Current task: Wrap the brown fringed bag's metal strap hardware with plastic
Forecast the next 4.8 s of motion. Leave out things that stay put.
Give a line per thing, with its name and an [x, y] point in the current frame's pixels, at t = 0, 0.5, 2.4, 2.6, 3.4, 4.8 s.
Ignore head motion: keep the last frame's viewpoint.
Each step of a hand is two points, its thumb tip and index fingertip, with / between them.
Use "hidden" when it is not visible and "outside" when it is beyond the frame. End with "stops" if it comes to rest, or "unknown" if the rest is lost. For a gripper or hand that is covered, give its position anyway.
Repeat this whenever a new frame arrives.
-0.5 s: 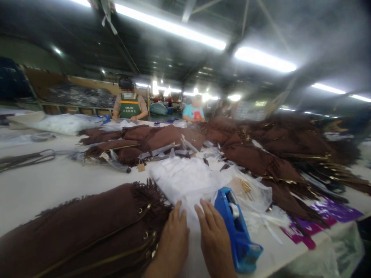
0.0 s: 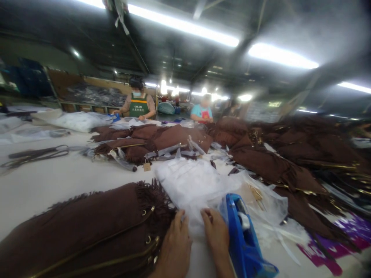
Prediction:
clear plastic sleeve: [198, 239] [205, 237] hidden outside hidden hidden
left hand: [184, 239]/[189, 218] [195, 231]/[203, 216] outside outside unknown
right hand: [204, 212]/[202, 214] [203, 215]/[206, 224] unknown

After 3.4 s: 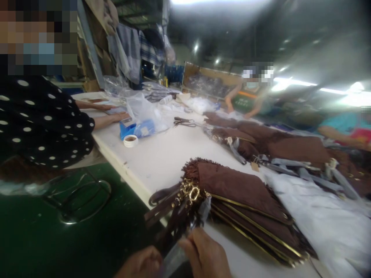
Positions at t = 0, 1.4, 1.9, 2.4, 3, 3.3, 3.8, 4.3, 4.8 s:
clear plastic sleeve: [173, 259] [132, 250] [132, 254] [133, 255] [135, 257] [141, 268] [143, 260] [145, 254] [153, 257]
brown strap with gold clasp: hidden [163, 221] [163, 224] [165, 225] [166, 225] [167, 227] [171, 226] [173, 227] [177, 224]
left hand: [162, 258]/[164, 265] [128, 252]/[135, 248] [127, 257]/[136, 240] [128, 258]/[138, 245] [130, 260]/[140, 246] [139, 259]/[141, 264] [139, 253]/[139, 265] [142, 250]/[142, 262] [153, 243]/[156, 255]
right hand: [184, 239]/[190, 250] [164, 215]/[167, 217] [157, 220]/[166, 215] [158, 223]/[166, 218] [160, 222]/[167, 218] [162, 224]/[169, 220] [170, 220]/[177, 218] [170, 224]/[176, 221] [175, 221]/[175, 221]

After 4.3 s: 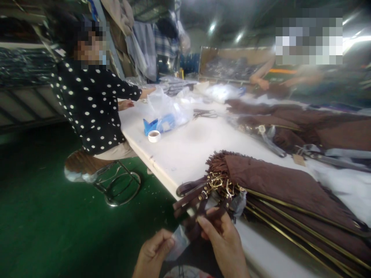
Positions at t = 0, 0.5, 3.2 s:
clear plastic sleeve: [178, 243] [186, 247] [211, 209]
brown strap with gold clasp: [203, 221] [207, 219] [215, 208]
left hand: [175, 239]/[176, 250] [184, 234]/[188, 246] [212, 213]/[211, 217]
right hand: [200, 218]/[206, 216] [206, 216]/[205, 216] [244, 202]/[238, 187]

